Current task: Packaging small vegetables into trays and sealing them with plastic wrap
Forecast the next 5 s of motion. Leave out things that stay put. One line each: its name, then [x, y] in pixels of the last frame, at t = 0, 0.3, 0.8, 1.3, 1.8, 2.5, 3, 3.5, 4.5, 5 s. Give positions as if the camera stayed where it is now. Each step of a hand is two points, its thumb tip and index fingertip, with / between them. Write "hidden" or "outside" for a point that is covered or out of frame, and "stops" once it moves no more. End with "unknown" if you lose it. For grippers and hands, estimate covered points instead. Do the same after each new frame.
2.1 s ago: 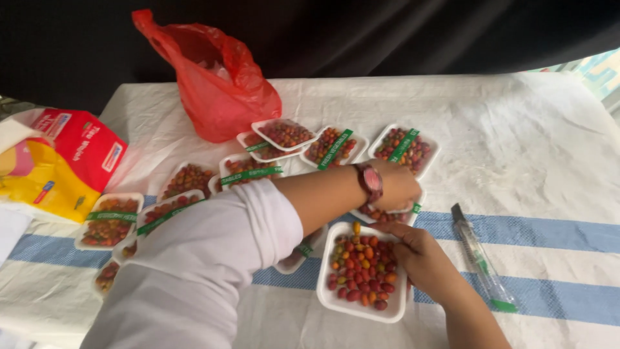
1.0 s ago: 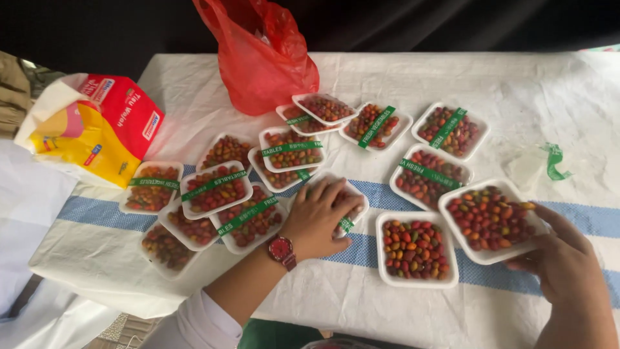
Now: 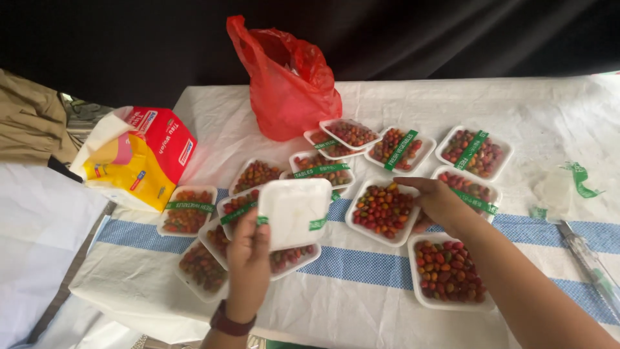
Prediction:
wrapped tomato tray with green tape: [294, 213] [254, 155] [260, 176] stops
white tray of red and orange tomatoes: [399, 150] [399, 150] [400, 148] [413, 203] [386, 212] [387, 220] [379, 219] [373, 205] [403, 245] [396, 264]
clear plastic wrap with green tape: [400, 150] [400, 150] [401, 147] [416, 201] [390, 212] [388, 220] [382, 220] [375, 204] [406, 246] [396, 265]
left hand: [266, 226]/[267, 207] [243, 169]/[245, 151] [313, 176]/[314, 160] [358, 186]/[368, 170] [365, 195]/[372, 189] [357, 192]/[359, 188] [356, 191]/[357, 182] [345, 189]/[350, 177] [395, 215]/[392, 200] [397, 249]/[399, 225]
right hand: [421, 204]/[396, 182] [408, 198]/[392, 178] [414, 152]/[436, 135] [445, 196]/[442, 182] [419, 223]/[412, 197] [428, 229]/[423, 233] [408, 264]/[430, 250] [429, 223]/[441, 224] [439, 210]/[431, 208] [425, 223]/[420, 228]

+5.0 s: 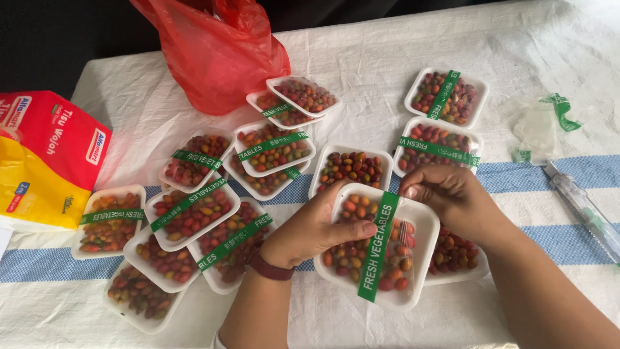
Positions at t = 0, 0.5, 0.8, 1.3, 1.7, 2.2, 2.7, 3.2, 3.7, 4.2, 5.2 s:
white tray of red and orange tomatoes: [378, 245] [385, 259] [387, 241] [373, 204] [352, 181] [345, 178] [343, 174] [345, 164] [359, 173] [366, 179] [367, 191]
clear plastic wrap with green tape: [378, 245] [383, 258] [386, 241] [376, 204] [355, 179] [350, 176] [347, 171] [347, 162] [359, 173] [365, 180] [366, 192]
left hand: [377, 229]/[375, 196] [384, 247]/[386, 213] [380, 223]/[379, 193] [366, 192]/[357, 167] [328, 171]/[319, 151] [332, 168]/[312, 148] [322, 163]/[303, 143] [344, 172]/[324, 139] [346, 185]/[350, 149] [352, 190]/[349, 151] [353, 201]/[364, 158]
right hand: [405, 187]/[399, 194] [392, 195]/[386, 196] [403, 178]/[398, 177] [429, 164]/[418, 153] [401, 179]/[392, 158] [390, 199]/[393, 184] [391, 194]/[406, 191] [395, 182]/[407, 186] [429, 170]/[424, 162] [409, 189]/[391, 162] [419, 192]/[392, 192]

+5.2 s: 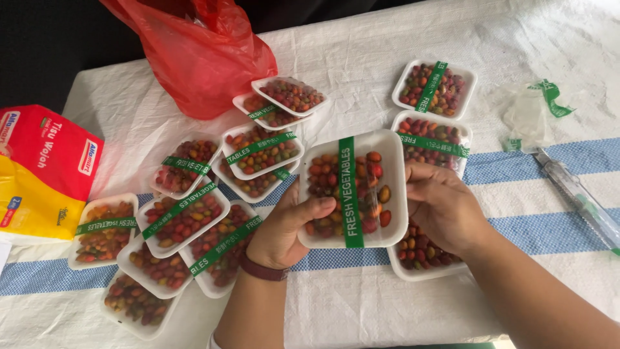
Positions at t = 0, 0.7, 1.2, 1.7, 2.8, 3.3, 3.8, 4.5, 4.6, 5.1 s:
white tray of red and orange tomatoes: [352, 190] [358, 186] [363, 188] [365, 192] [384, 239] [385, 243] [380, 246] [373, 242] [369, 217] [329, 295]
clear plastic wrap with green tape: [351, 191] [356, 188] [364, 189] [366, 192] [388, 235] [389, 239] [384, 243] [377, 239] [371, 217] [331, 298]
left hand: [335, 201]/[348, 157] [351, 206]/[349, 156] [355, 211]/[348, 163] [360, 211]/[350, 164] [334, 157]/[379, 191] [356, 174]/[380, 199] [353, 195]/[386, 202] [336, 175]/[361, 186] [318, 165]/[365, 174] [331, 267]/[336, 245]
right hand: [404, 189]/[377, 190] [385, 188]/[370, 183] [376, 194]/[367, 182] [394, 177]/[371, 180] [396, 161]/[376, 162] [390, 170]/[372, 178] [379, 181]/[365, 195] [380, 172]/[372, 184] [390, 164]/[379, 170] [564, 170]/[579, 136]

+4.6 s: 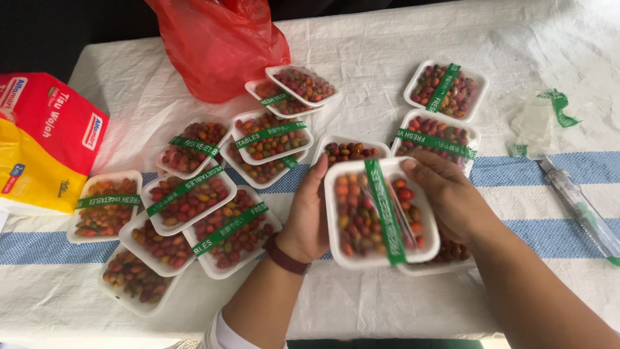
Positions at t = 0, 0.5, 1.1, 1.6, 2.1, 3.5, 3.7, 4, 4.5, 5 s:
white tray of red and orange tomatoes: [382, 211] [337, 281] [338, 289] [336, 290] [334, 289] [335, 290] [334, 293] [334, 290] [330, 291] [327, 289]
clear utility knife with green end: [582, 207] [582, 207] [516, 212] [428, 296] [392, 292] [383, 284] [380, 281] [381, 285] [426, 269] [427, 269]
clear plastic wrap with green tape: [384, 211] [338, 290] [339, 288] [343, 287] [342, 287] [348, 291] [347, 295] [347, 291] stops
left hand: [338, 156]/[384, 168] [340, 258]/[344, 238] [354, 287]/[338, 273] [340, 277]/[336, 276] [336, 276]/[338, 287] [350, 283]/[348, 273] [361, 288]/[350, 282] [351, 287]/[350, 281] [346, 284]/[339, 270] [341, 287]/[344, 283]
right hand: [405, 161]/[392, 166] [568, 181]/[585, 149] [539, 233]/[532, 209] [447, 319]/[432, 292] [400, 290]/[374, 257] [374, 276]/[359, 267] [372, 274]/[359, 263] [383, 292]/[354, 267] [383, 267]/[350, 259] [379, 259]/[354, 261]

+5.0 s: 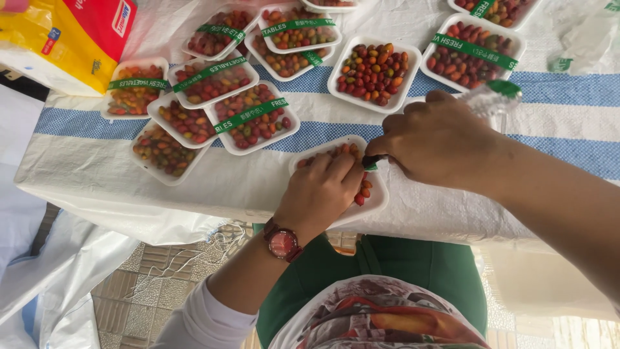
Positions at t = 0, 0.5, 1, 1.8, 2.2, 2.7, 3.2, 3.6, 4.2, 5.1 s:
clear utility knife with green end: [446, 124] [439, 99] [448, 96] [597, 75] [592, 121] stops
clear plastic wrap with green tape: [358, 173] [359, 174] [363, 174] [359, 166] [358, 161] [352, 160] [327, 165] [275, 181] [280, 192] [280, 198]
left hand: [353, 173]/[356, 169] [360, 174]/[359, 169] [366, 173]/[370, 165] [351, 166]/[349, 166] [348, 167]/[346, 169] [341, 162]/[337, 162] [285, 147]/[286, 145] [249, 162]/[248, 158] [280, 182]/[267, 164] [251, 192]/[234, 163]
right hand: [395, 149]/[369, 152] [388, 155]/[368, 154] [388, 160]/[369, 163] [585, 75]/[586, 63] [394, 159]/[391, 141] [363, 162]/[364, 162] [374, 165]/[377, 159] [381, 160]/[388, 158] [364, 168]/[361, 156] [371, 164]/[368, 144]

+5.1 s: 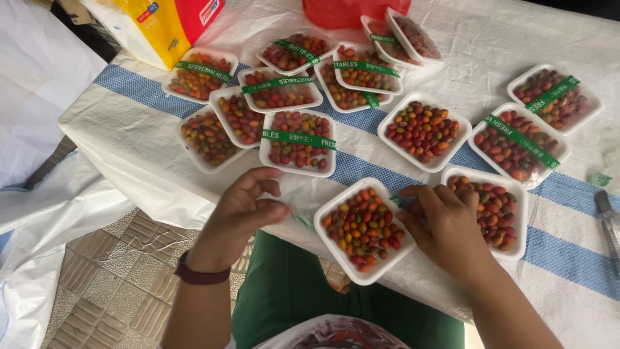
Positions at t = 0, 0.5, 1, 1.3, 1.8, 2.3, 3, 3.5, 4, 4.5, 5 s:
white tray of red and orange tomatoes: [364, 230] [367, 230] [365, 238] [370, 251] [405, 260] [403, 224] [408, 247] [422, 264] [414, 286] [367, 199] [391, 187]
clear plastic wrap with green tape: [304, 219] [308, 220] [313, 210] [320, 211] [365, 198] [359, 175] [363, 190] [382, 202] [442, 181] outside outside
left hand: [284, 206]/[277, 174] [356, 290]/[358, 301] [338, 268]/[328, 306] [331, 277]/[313, 308] [355, 276]/[332, 297] [360, 249]/[339, 270] [361, 268]/[347, 286] [369, 283]/[352, 298] [358, 293]/[334, 306] [340, 224]/[327, 250] [359, 204]/[335, 211]
right hand: [401, 215]/[404, 196] [399, 211]/[391, 199] [405, 200]/[400, 193] [408, 203]/[403, 203] [421, 194]/[433, 209] [475, 189]/[442, 162] [438, 202]/[421, 188] [439, 210]/[426, 206] [482, 191]/[486, 171] outside [525, 161]/[543, 144]

